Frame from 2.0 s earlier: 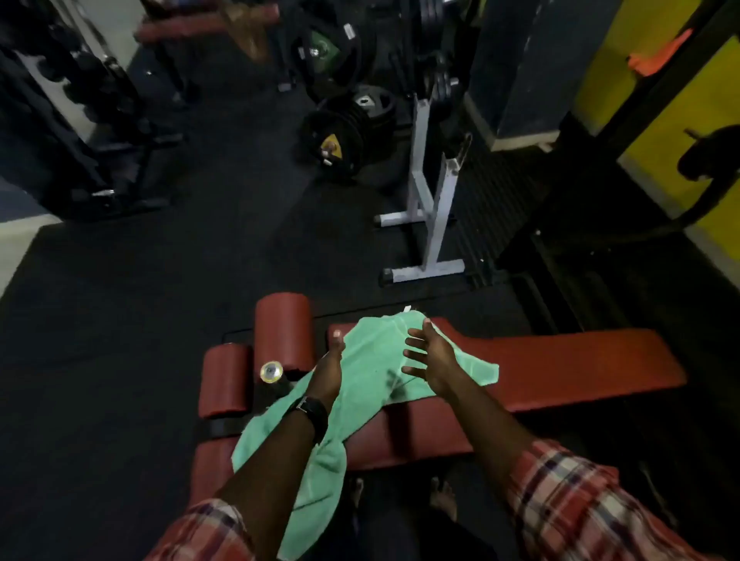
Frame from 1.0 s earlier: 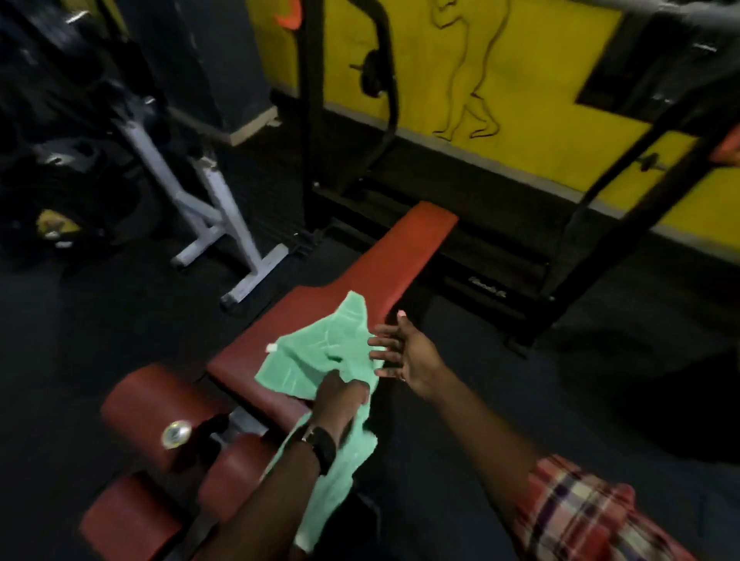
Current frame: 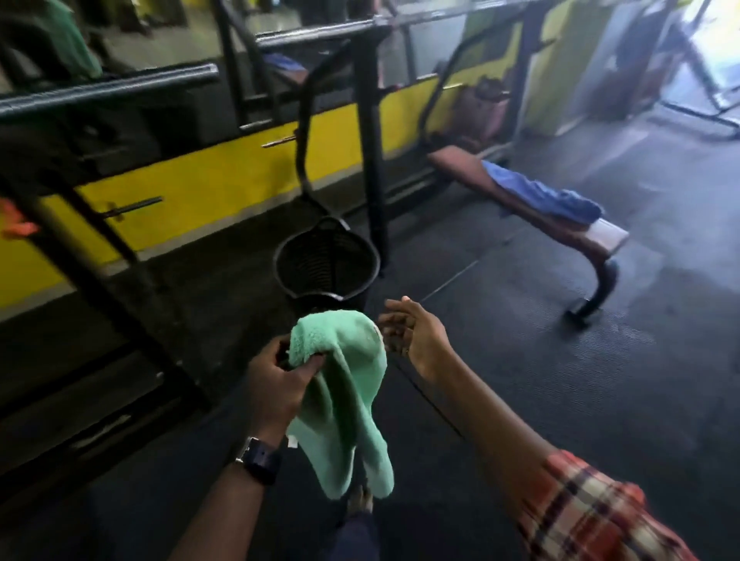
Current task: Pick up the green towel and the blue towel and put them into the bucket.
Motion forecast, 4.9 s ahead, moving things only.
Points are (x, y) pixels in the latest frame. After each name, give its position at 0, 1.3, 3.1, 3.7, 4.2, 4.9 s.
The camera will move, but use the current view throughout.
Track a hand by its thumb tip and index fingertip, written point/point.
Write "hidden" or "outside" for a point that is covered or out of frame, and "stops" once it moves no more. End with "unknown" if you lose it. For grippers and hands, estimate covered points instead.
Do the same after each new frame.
green towel: (341, 387) (527, 159) (495, 131) (472, 114) (447, 117) (337, 186)
royal blue towel: (543, 197) (543, 197) (523, 140) (480, 95) (462, 107) (346, 148)
left hand: (323, 359)/(309, 344) (527, 149)/(514, 139) (493, 136)/(480, 129) (463, 118)/(450, 116) (422, 114)/(412, 110) (336, 187)/(325, 184)
right hand: (399, 301)/(384, 310) (573, 163)/(564, 164) (518, 131)/(516, 135) (479, 81)/(474, 94) (439, 93)/(432, 91) (329, 139)/(332, 138)

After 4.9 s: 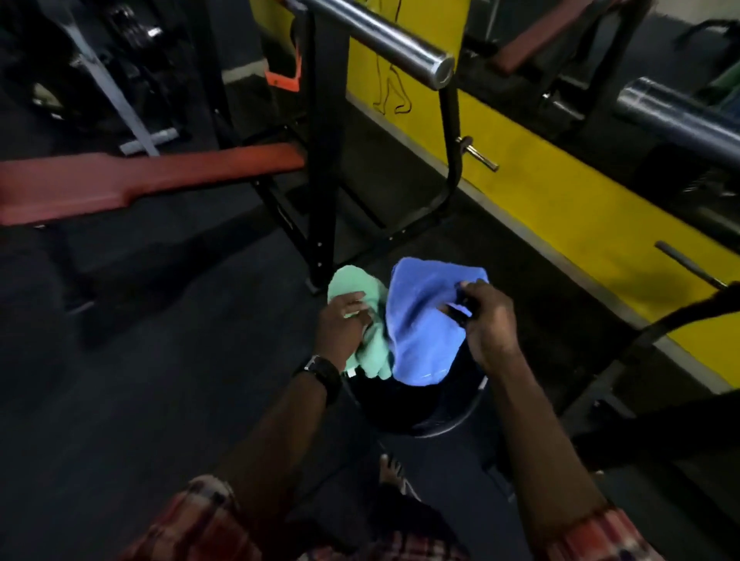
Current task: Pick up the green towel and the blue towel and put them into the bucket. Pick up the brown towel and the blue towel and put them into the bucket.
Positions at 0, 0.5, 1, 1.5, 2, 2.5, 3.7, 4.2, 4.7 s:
green towel: (363, 318) (311, 343) hidden hidden hidden hidden hidden hidden hidden
royal blue towel: (425, 318) (348, 348) hidden hidden hidden hidden hidden hidden hidden
left hand: (369, 319)/(367, 301) (268, 262)/(271, 250) outside outside outside outside outside outside outside
right hand: (459, 289)/(453, 291) (332, 247)/(326, 233) (22, 199)/(5, 203) outside outside outside outside outside outside

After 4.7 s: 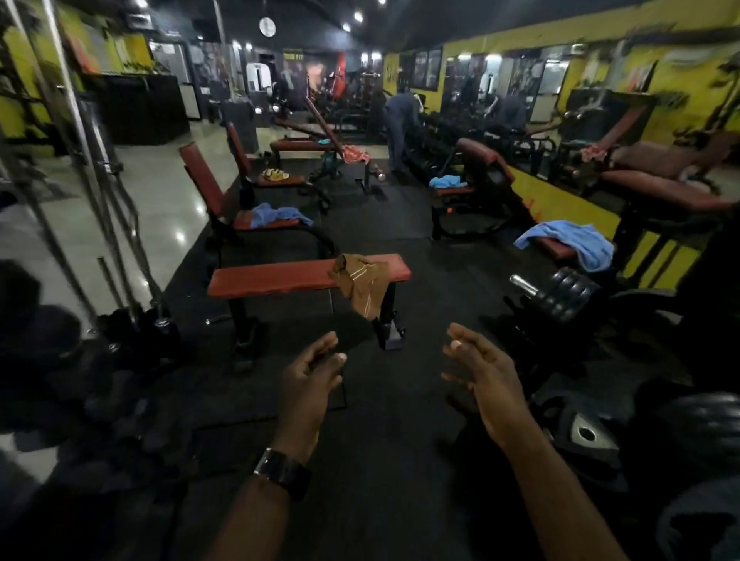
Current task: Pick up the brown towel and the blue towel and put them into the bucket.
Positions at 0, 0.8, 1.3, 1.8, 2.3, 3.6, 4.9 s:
brown striped towel: (362, 282) (362, 282) (362, 282) (361, 279) (401, 258) (511, 219) (531, 221)
pale blue towel: (571, 242) (571, 242) (571, 242) (571, 242) (571, 242) (571, 242) (546, 223)
left hand: (341, 358)/(337, 334) (388, 221)/(386, 217) (373, 238)/(373, 237) (361, 253)/(357, 258) (404, 224)/(399, 224) (516, 192)/(516, 192) (555, 186)/(554, 185)
right hand: (455, 344)/(451, 326) (438, 210)/(438, 206) (405, 215)/(405, 210) (396, 223)/(395, 222) (427, 204)/(427, 202) (548, 213)/(564, 219) (554, 200)/(553, 188)

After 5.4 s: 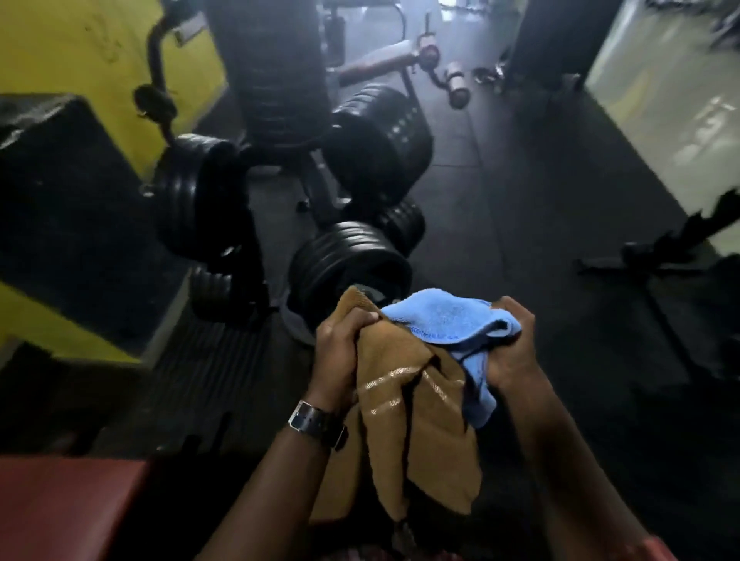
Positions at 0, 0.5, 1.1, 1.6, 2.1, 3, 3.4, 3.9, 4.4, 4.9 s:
brown striped towel: (399, 411) (548, 291) (570, 168) (543, 82) (528, 49) outside outside outside outside outside
pale blue towel: (453, 332) (584, 282) (613, 192) (568, 99) (553, 66) (526, 9) (527, 0) (489, 5) outside outside
left hand: (374, 317)/(378, 323) (549, 208)/(557, 209) (576, 96)/(575, 102) (535, 30)/(531, 40) (521, 8)/(521, 11) outside outside outside outside outside
right hand: (480, 313)/(484, 317) (637, 235)/(649, 238) (662, 129)/(660, 123) (616, 33)/(610, 31) outside outside outside outside outside outside

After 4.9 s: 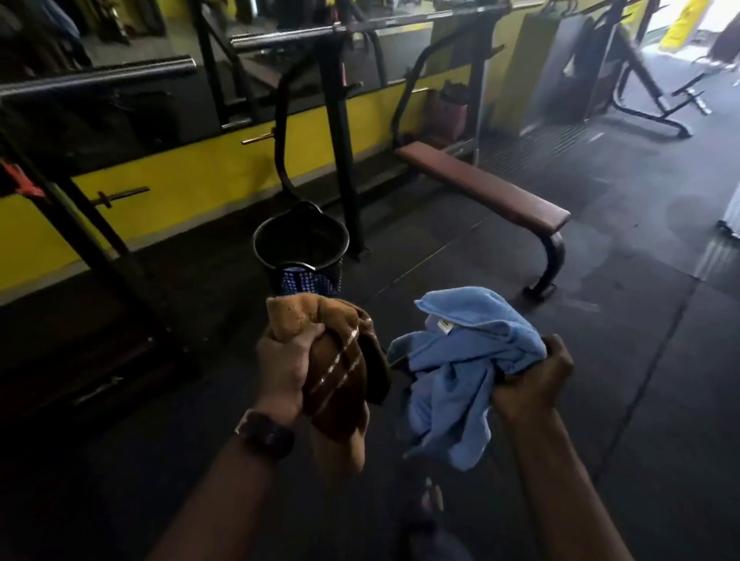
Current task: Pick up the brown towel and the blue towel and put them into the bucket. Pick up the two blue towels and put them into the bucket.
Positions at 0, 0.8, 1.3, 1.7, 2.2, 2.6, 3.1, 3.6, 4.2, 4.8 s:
brown striped towel: (338, 370) (303, 112) (297, 164) hidden hidden hidden hidden hidden hidden hidden
pale blue towel: (462, 361) (381, 208) (325, 190) (290, 216) (310, 253) (310, 253) hidden hidden hidden hidden
left hand: (324, 321)/(314, 318) (285, 93)/(277, 87) (267, 135)/(259, 130) (256, 149)/(249, 141) (260, 165)/(249, 162) (296, 273)/(284, 272) outside unknown
right hand: (530, 336)/(532, 350) (400, 124)/(403, 134) (332, 108)/(336, 111) (296, 130)/(299, 130) (268, 149)/(263, 148) (256, 224)/(252, 225) (168, 521)/(148, 544) unknown

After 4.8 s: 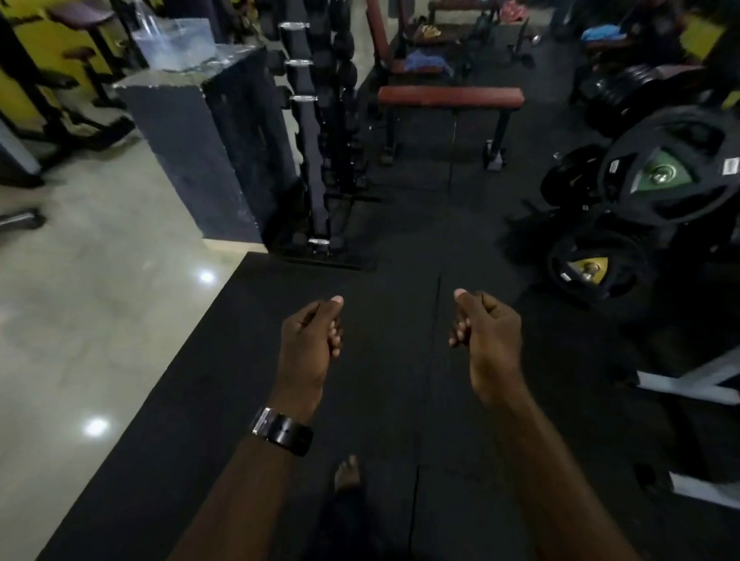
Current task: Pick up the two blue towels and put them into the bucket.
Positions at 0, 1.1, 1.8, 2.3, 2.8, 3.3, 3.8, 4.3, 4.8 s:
bright sky-blue towel: (602, 34) (602, 34) (602, 34) (602, 34) (602, 34) (602, 34) (602, 34) (602, 34) (587, 18)
left hand: (338, 299)/(328, 329) (446, 58)/(450, 59) (521, 22)/(523, 21) (544, 6)/(547, 3) outside outside outside (567, 5)/(568, 2) (567, 0)/(566, 1)
right hand: (460, 292)/(466, 320) (499, 53)/(496, 61) (560, 23)/(556, 22) outside outside outside (594, 6)/(593, 7) (592, 21)/(596, 24) (576, 7)/(576, 6)

